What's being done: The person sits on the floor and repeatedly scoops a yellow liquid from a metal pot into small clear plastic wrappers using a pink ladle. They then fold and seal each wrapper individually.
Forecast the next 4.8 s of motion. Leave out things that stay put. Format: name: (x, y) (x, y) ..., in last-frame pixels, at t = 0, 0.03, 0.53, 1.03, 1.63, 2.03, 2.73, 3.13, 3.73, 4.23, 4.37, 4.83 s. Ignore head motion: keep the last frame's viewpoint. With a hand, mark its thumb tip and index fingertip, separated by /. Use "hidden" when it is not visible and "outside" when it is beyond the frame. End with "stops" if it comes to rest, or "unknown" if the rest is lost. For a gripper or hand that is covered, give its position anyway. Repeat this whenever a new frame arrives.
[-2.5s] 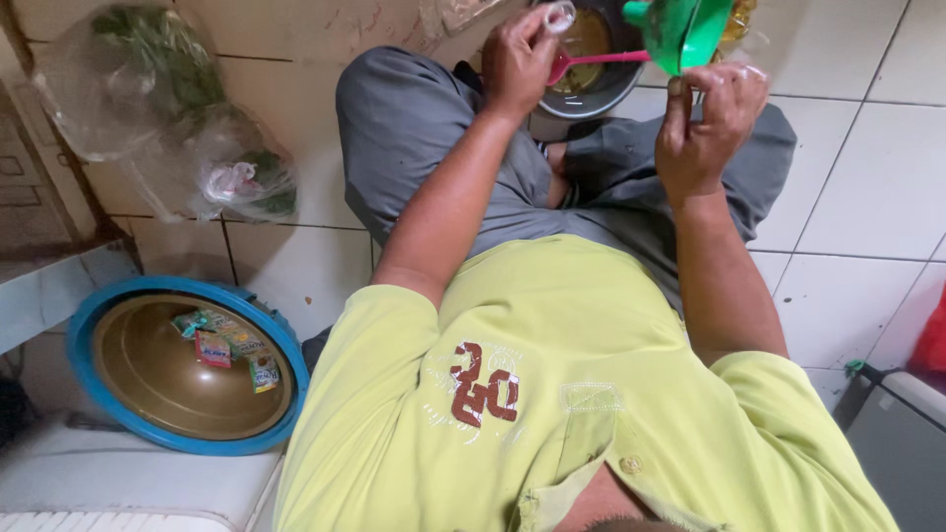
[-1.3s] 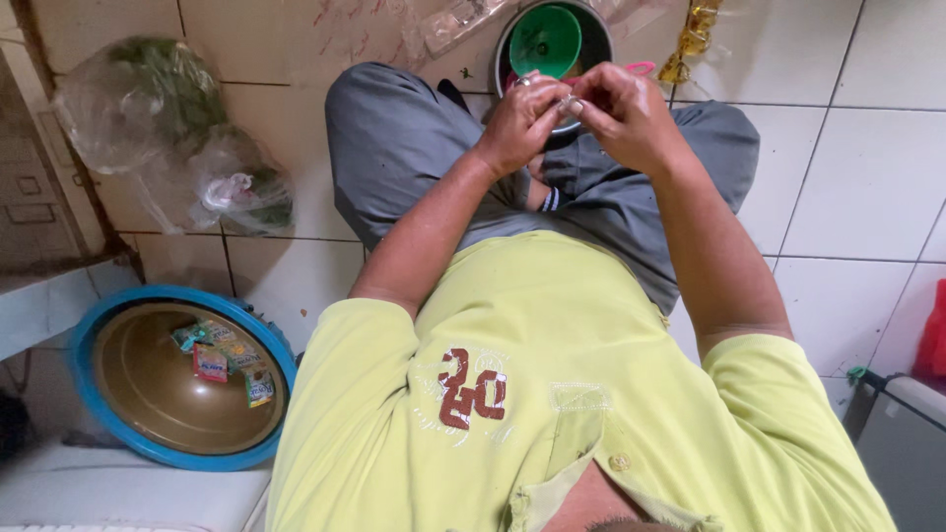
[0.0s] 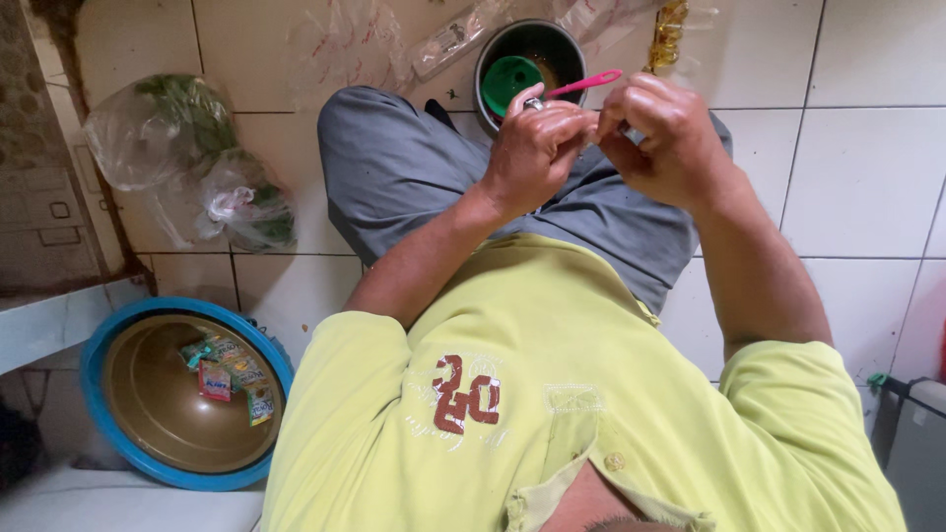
small clear plastic wrapper: (594, 126) (595, 127) (612, 96) outside outside outside (649, 30) (626, 64) (616, 66) (571, 130) (572, 120) (591, 105)
left hand: (583, 136)/(597, 124) (583, 138)/(599, 125) (593, 114)/(604, 101) outside (629, 19)/outside (605, 36)/(636, 15) (634, 33)/(645, 51) (635, 43)/(656, 59) (626, 79)/(638, 61) (588, 87)/(607, 99) (588, 80)/(605, 97) (594, 99)/(615, 98)
right hand: (604, 133)/(611, 123) (606, 130)/(614, 124) (615, 109)/(611, 73) outside outside (590, 2)/outside outside/(677, 17) outside/(717, 13) (643, 45)/(624, 72) (644, 59)/(642, 100) (645, 50)/(644, 101) (647, 49)/(639, 91)

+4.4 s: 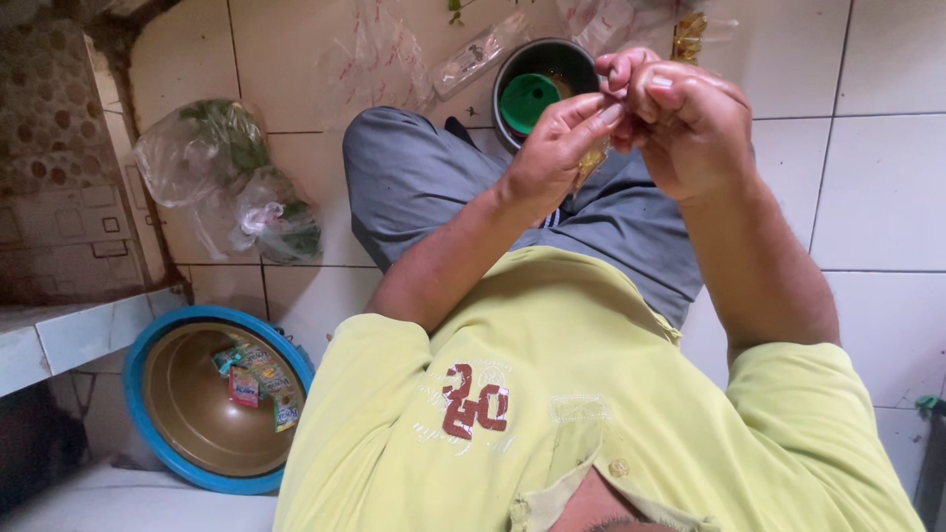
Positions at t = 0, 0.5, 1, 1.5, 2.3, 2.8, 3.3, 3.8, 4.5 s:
small clear plastic wrapper: (596, 148) (614, 133) (606, 132) (585, 66) (599, 125) (586, 164) (577, 176) (564, 181) (561, 177)
left hand: (611, 110)/(628, 125) (618, 127)/(639, 126) (622, 121)/(634, 118) (583, 45)/(607, 53) (581, 126)/(590, 116) (590, 175)/(590, 149) (580, 172)/(582, 160) (566, 179)/(566, 169) (560, 165)/(565, 164)
right hand: (664, 84)/(665, 130) (666, 82)/(659, 121) (671, 75)/(676, 112) (604, 137)/(658, 83) (625, 125)/(619, 109) (587, 160)/(598, 164) (585, 180)/(580, 175) (563, 179)/(568, 172) (573, 182)/(571, 175)

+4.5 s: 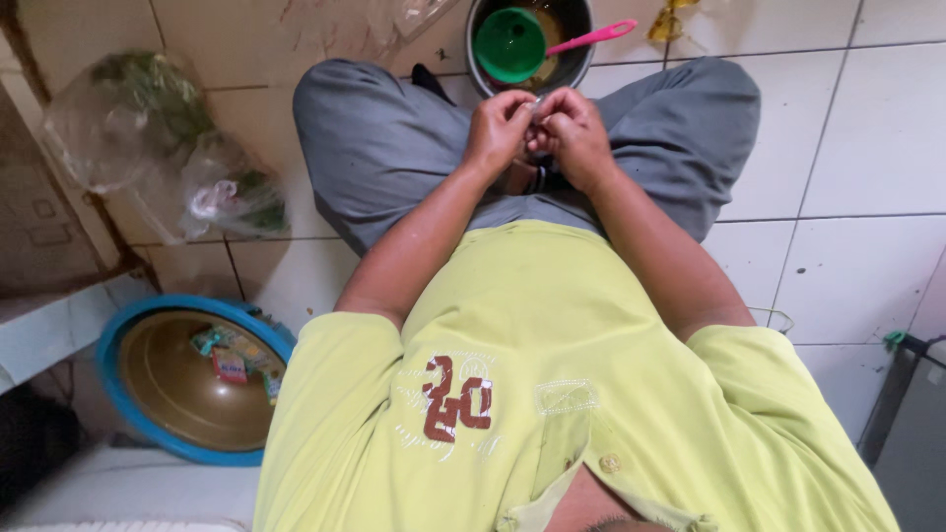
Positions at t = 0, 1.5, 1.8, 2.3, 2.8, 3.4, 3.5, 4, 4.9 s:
small clear plastic wrapper: (534, 114) (544, 107) (557, 98) (559, 104) (550, 103) (548, 88) (549, 75) (564, 88) hidden
left hand: (533, 100)/(538, 99) (539, 100)/(531, 101) (544, 107)/(541, 105) (554, 99)/(552, 98) (545, 97)/(538, 99) (543, 90)/(543, 87) (550, 90)/(550, 86) (567, 99)/(573, 73) (532, 31)/(518, 21)
right hand: (546, 120)/(544, 112) (556, 101)/(558, 118) (567, 97)/(578, 99) (563, 109)/(559, 114) (551, 101)/(549, 108) (550, 81)/(560, 85) (557, 68)/(569, 73) (569, 89)/(577, 77) (584, 28)/outside

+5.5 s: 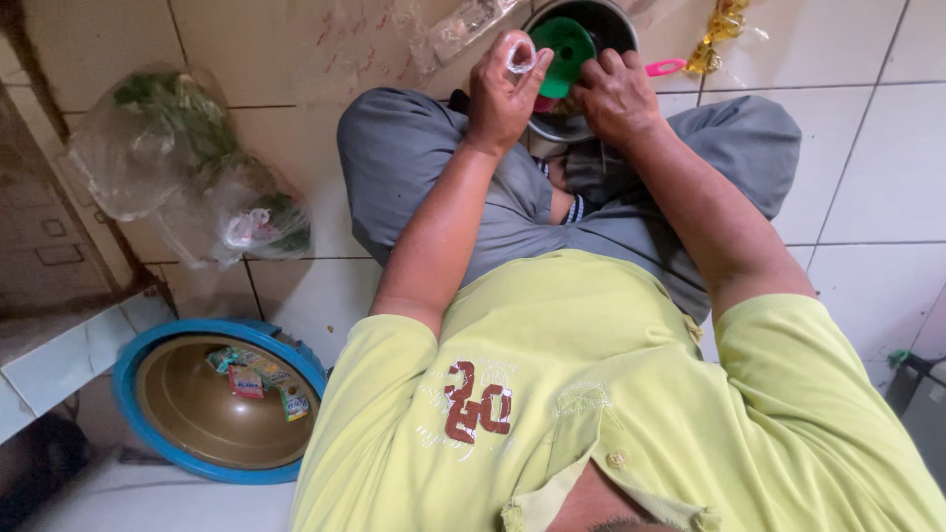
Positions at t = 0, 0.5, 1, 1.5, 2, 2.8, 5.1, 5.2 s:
green plastic funnel: (562, 55) (580, 89) (647, 34) (602, 46) (599, 47) (541, 31) hidden (541, 52)
pink ladle: (658, 68) (658, 68) (658, 68) (658, 68) (658, 68) (585, 77) (585, 108) (585, 107)
small clear plastic wrapper: (520, 58) (540, 66) (558, 57) (561, 64) (559, 83) hidden hidden hidden
left hand: (548, 51)/(527, 54) (562, 59)/(546, 54) (572, 59)/(559, 56) (565, 70)/(562, 49) (559, 80)/(575, 58) (536, 54)/(526, 41) unknown
right hand: (579, 100)/(582, 97) (589, 120)/(590, 115) (659, 85)/(663, 92) (618, 100)/(631, 98) (617, 90)/(623, 89) (634, 46)/(630, 53) (648, 85)/(637, 91) (657, 84)/(644, 91)

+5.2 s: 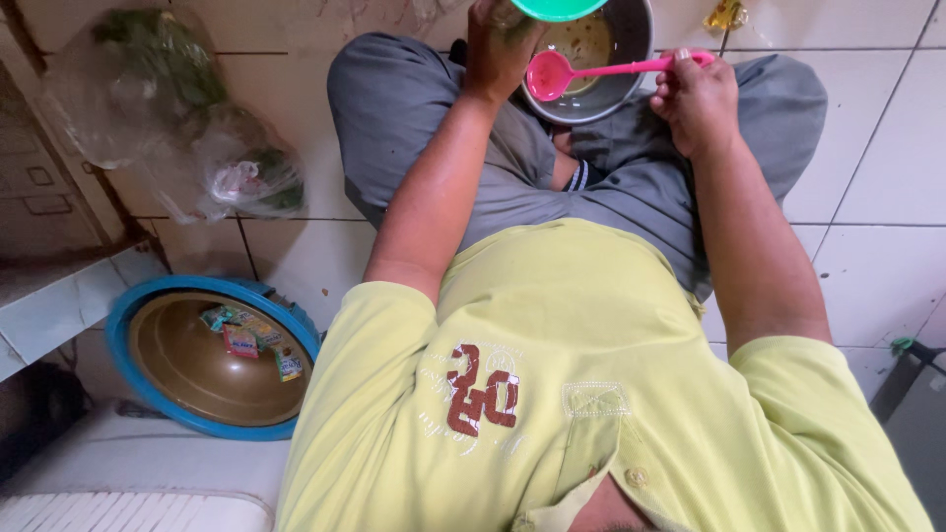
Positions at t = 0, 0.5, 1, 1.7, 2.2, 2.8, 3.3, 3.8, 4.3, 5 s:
green plastic funnel: (559, 6) outside outside outside outside outside outside outside outside outside
pink ladle: (603, 69) (779, 23) (700, 12) outside (561, 25) outside stops
small clear plastic wrapper: hidden hidden hidden hidden outside hidden hidden (575, 13) (557, 7) (543, 12)
left hand: (549, 14)/outside outside outside outside outside (527, 3)/outside (574, 27)/outside (568, 26)/outside (559, 18)/outside (542, 21)/outside
right hand: (684, 50)/(668, 57) (917, 36)/(893, 37) (803, 62)/(799, 46) (873, 23)/outside outside outside (597, 92)/(621, 49) (668, 35)/(668, 32) (599, 50)/(597, 41) (599, 38)/(597, 23)

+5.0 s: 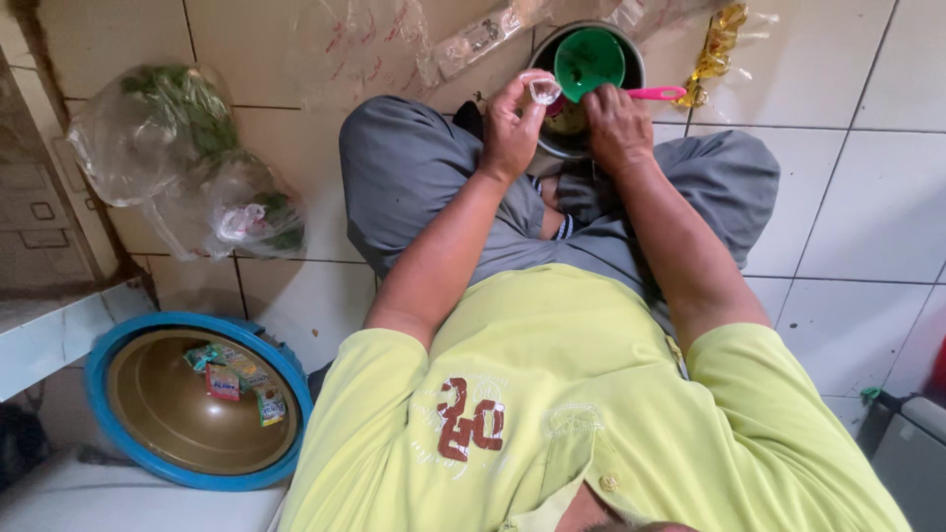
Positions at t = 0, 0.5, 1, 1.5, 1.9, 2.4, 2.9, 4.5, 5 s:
small clear plastic wrapper: (544, 92) (568, 118) (588, 89) (624, 97) (608, 126) (617, 114) (607, 116) (604, 144) (592, 143)
left hand: (543, 99)/(550, 81) (572, 119)/(576, 79) (577, 95)/(580, 83) (605, 107)/(612, 90) (602, 125)/(610, 108) (597, 113)/(599, 105) (602, 111)/(604, 102) unknown
right hand: (592, 113)/(590, 101) (573, 117)/(574, 119) (670, 72)/(685, 72) (661, 79)/(669, 83) (624, 139)/(625, 125) (645, 136)/(662, 107) (639, 109)/(674, 60) (649, 127)/(637, 126) (618, 130)/(606, 130)

